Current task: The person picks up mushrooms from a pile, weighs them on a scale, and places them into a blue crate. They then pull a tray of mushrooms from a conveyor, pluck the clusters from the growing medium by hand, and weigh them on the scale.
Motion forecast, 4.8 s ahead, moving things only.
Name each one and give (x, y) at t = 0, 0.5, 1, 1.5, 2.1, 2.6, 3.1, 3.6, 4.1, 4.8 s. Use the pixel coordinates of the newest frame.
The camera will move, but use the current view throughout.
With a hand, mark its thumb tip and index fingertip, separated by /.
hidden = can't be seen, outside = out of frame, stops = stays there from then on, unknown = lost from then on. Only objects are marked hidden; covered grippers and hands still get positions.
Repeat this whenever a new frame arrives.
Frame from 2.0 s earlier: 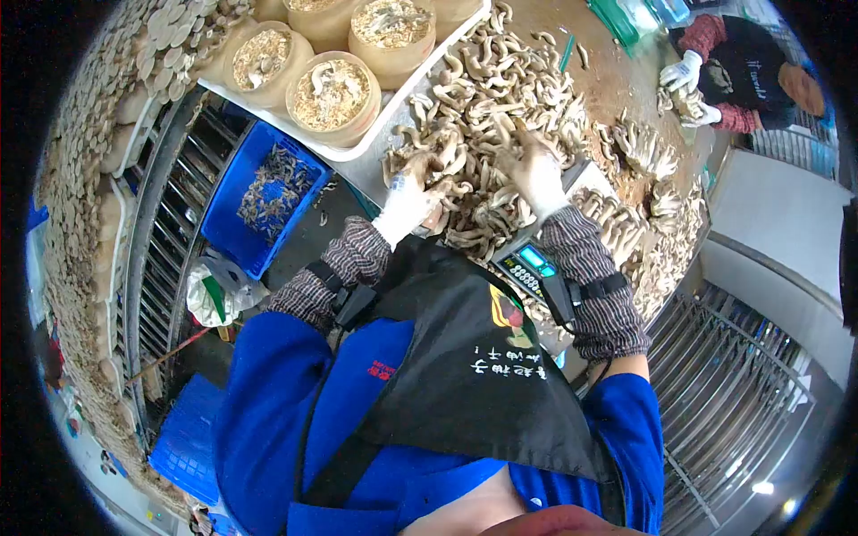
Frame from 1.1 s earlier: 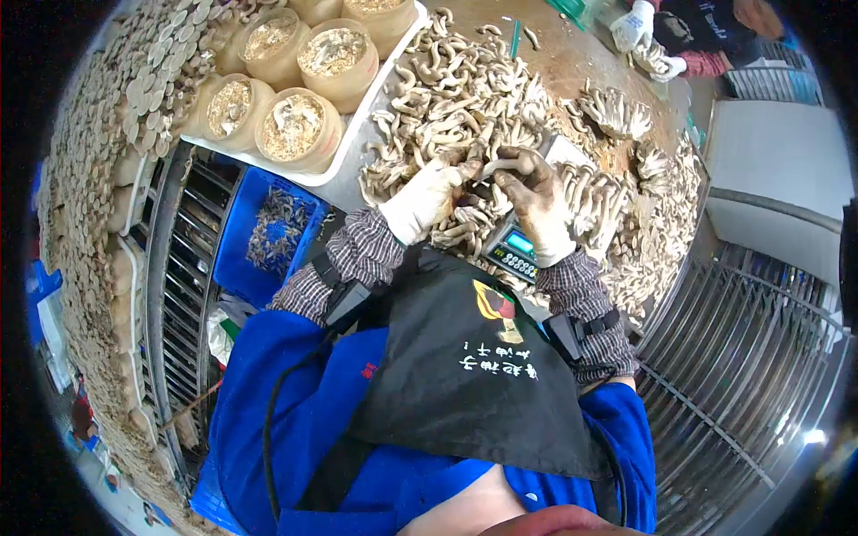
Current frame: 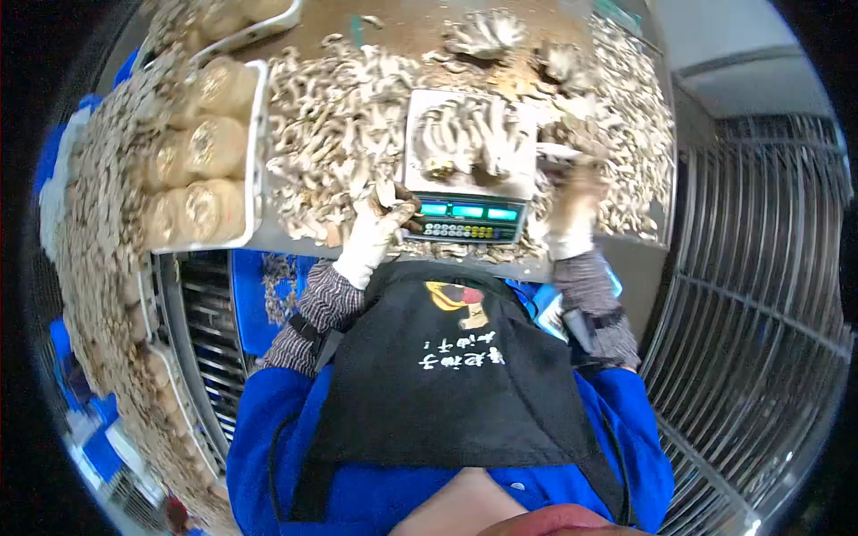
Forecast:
small handful of pale mushrooms: hidden hidden hidden (278, 164) (342, 165) (386, 147) (427, 170) (399, 170) (456, 135) hidden
single curved mushroom: hidden hidden hidden hidden hidden (404, 141) (442, 170) (469, 171) (558, 210) hidden
left hand: (413, 205)/(411, 200) (323, 207)/(324, 197) (289, 192)/(269, 174) (286, 180)/(299, 158) (330, 196)/(341, 178) (372, 171)/(383, 153) (422, 204)/(417, 165) (419, 187)/(413, 169) (463, 154)/(441, 124) (399, 146)/(384, 128)
right hand: (576, 168)/(567, 157) (543, 70)/(542, 60) (320, 156)/(308, 140) (313, 172)/(284, 156) (350, 183)/(356, 159) (406, 164)/(401, 154) (435, 195)/(435, 180) (466, 185)/(462, 183) (550, 217)/(552, 212) (556, 212)/(574, 199)

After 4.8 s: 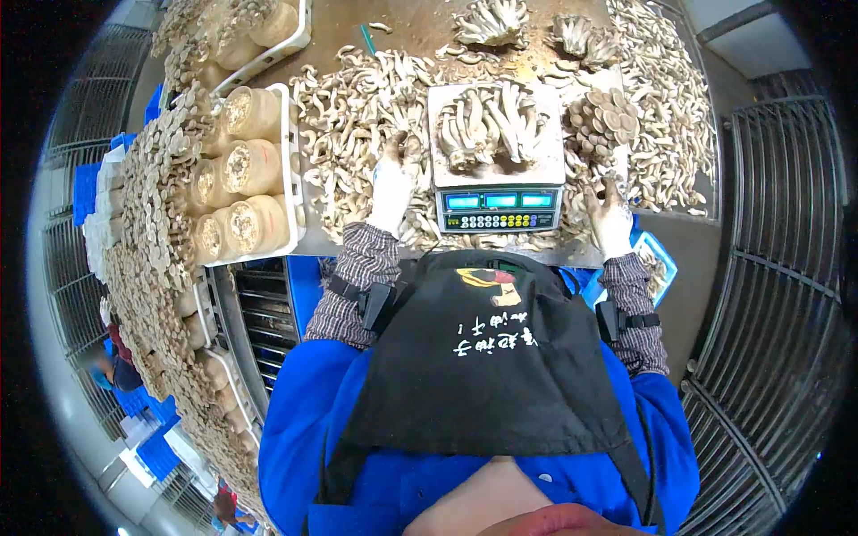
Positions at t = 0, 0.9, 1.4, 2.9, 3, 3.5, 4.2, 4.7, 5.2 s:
bunch of long-stemmed mushrooms: (491, 127) (493, 116) (498, 57) (484, 21) stops
white tray of mushroom growing bottles: (198, 177) (198, 177) (198, 177) (198, 177) (198, 177) (198, 177) (199, 195) (188, 190) (188, 183)
left hand: (417, 146)/(403, 131) (478, 112)/(446, 101) (488, 53)/(488, 32) (315, 129)/(308, 127) (293, 206)/(292, 202) (280, 271)/(281, 266) (283, 248)/(291, 247) (275, 249)/(285, 248) (283, 245)/(289, 243)
right hand: (590, 193)/(607, 178) (515, 108)/(536, 99) (520, 43)/(528, 34) outside outside (347, 171)/(341, 160) (265, 255)/(236, 229) (270, 253)/(247, 220) (269, 254)/(244, 221)

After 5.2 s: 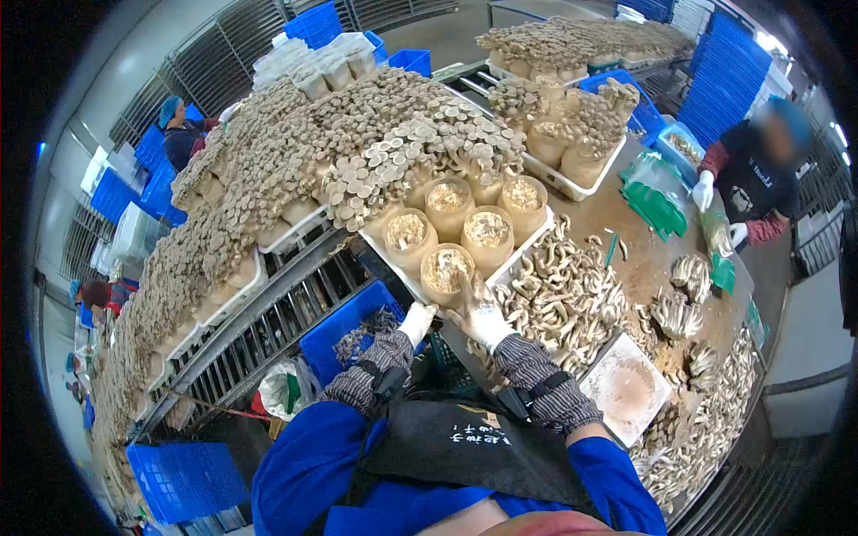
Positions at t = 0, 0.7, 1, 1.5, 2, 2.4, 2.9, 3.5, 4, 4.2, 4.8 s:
large cluster of flat-capped mushrooms: (365, 188) (365, 188) (360, 197) (362, 194) (364, 189) (372, 168) (356, 186) (306, 196) (375, 236) (476, 262) (628, 368)
left hand: (436, 303)/(437, 305) (373, 252)/(365, 243) (365, 229)/(353, 208) (355, 218)/(361, 195) (358, 190)/(361, 181) (367, 199)/(370, 187) (344, 204)/(350, 188) (288, 205)/(303, 189) (349, 229)/(376, 220) (432, 274)/(465, 270) (617, 394)/(622, 367)
right hand: (451, 313)/(465, 273) (405, 267)/(407, 236) (374, 240)/(387, 207) (374, 235)/(393, 198) (376, 210)/(390, 196) (367, 195)/(385, 182) (361, 221)/(372, 193) (311, 248)/(336, 201) (412, 253)/(442, 226) (484, 345)/(530, 313) (621, 416)/(633, 398)

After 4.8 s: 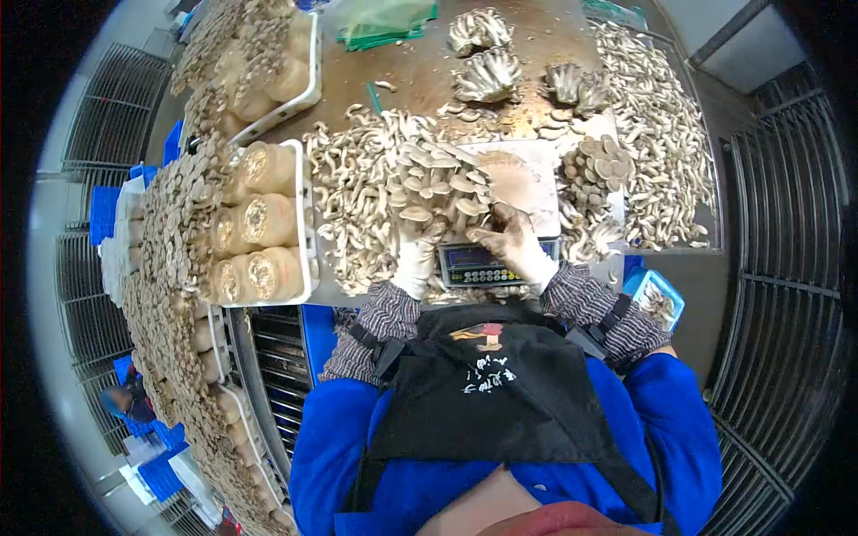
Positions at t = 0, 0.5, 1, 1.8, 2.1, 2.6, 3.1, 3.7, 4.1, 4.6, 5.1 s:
large cluster of flat-capped mushrooms: (440, 185) (479, 184) (475, 168) (481, 181) stops
small sprig of dark-capped mushrooms: hidden hidden hidden hidden hidden hidden hidden hidden hidden (512, 305) (621, 271)
left hand: (445, 223)/(431, 192) (454, 228)/(434, 192) (531, 196)/(531, 172) (560, 260)/(560, 227) (539, 256)/(536, 245) (517, 278)/(513, 263) (400, 238)/(400, 228) (430, 229)/(430, 204) (427, 251)/(428, 242) (407, 249)/(419, 242) (354, 240)/(364, 233)
right hand: (473, 238)/(473, 206) (526, 204)/(522, 188) (529, 208)/(529, 188) (578, 245)/(572, 238) (564, 255)/(563, 241) (535, 266)/(534, 263) (679, 206)/(685, 209) (478, 256)/(470, 229) (453, 233)/(448, 210) (523, 288)/(518, 279) (632, 266)/(629, 255)

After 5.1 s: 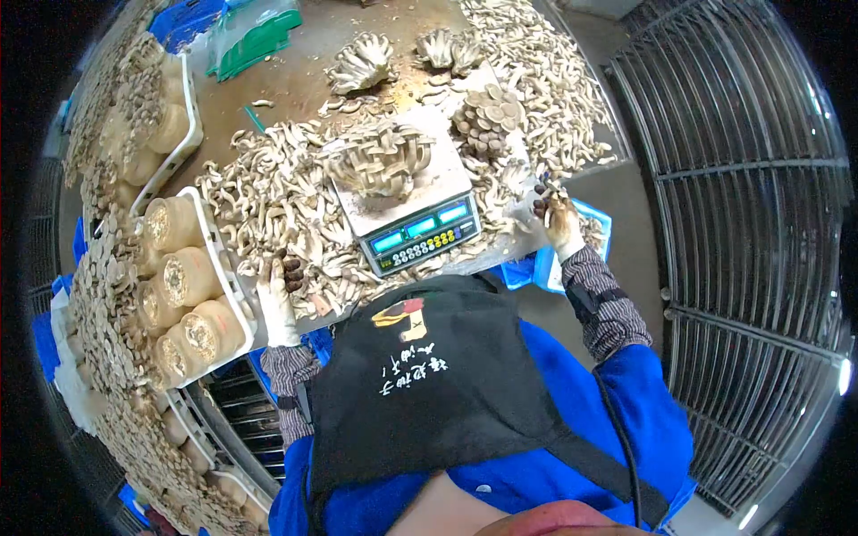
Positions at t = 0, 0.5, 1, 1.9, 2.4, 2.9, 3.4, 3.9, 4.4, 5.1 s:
small sprig of dark-capped mushrooms: (543, 201) (545, 194) (568, 192) (573, 220) (561, 227) hidden hidden hidden hidden hidden
left hand: (275, 261)/(282, 251) (284, 262)/(287, 253) (288, 267)/(292, 259) (297, 241)/(298, 234) (272, 201)/(265, 193) (323, 258)/(306, 254) (299, 262)/(276, 245) (339, 278)/(318, 254) (313, 277)/(303, 257) (286, 275)/(271, 254)
right hand: (552, 192)/(545, 185) (550, 179)/(545, 178) (571, 185)/(566, 190) (561, 220)/(574, 222) (555, 230)/(558, 227) (545, 264)/(549, 261) (523, 245)/(523, 240) (518, 249)/(518, 245) (514, 260)/(514, 257) (519, 190)/(529, 189)

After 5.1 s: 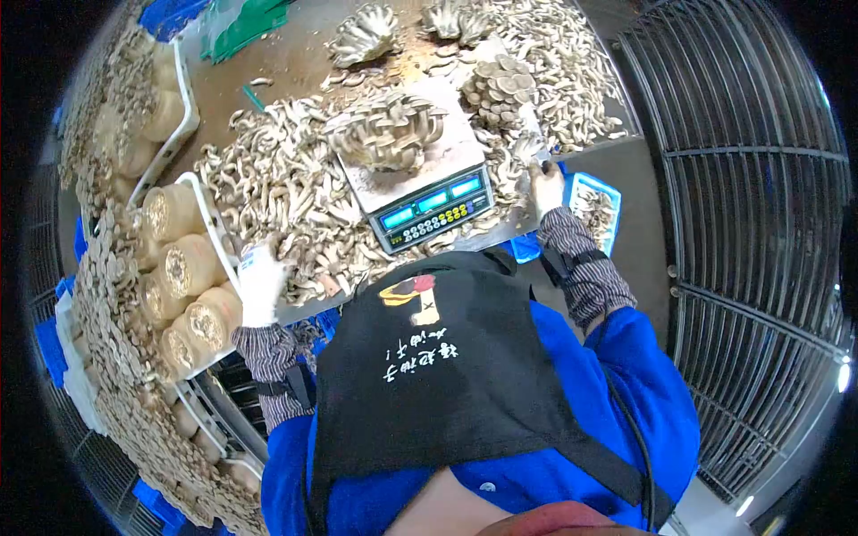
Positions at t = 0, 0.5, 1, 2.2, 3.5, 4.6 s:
small clump of thick-stemmed mushrooms: (531, 145) (531, 132) (542, 154) (412, 183) (431, 175) hidden
left hand: (292, 257)/(276, 236) (280, 244)/(265, 230) (289, 246)/(266, 230) (389, 184)/(391, 167) (418, 221)/(414, 207) (340, 225)/(336, 206)
right hand: (532, 163)/(542, 162) (524, 145)/(538, 147) (557, 157)/(547, 156) (450, 174)/(418, 156) (445, 199)/(438, 195) (529, 176)/(546, 168)

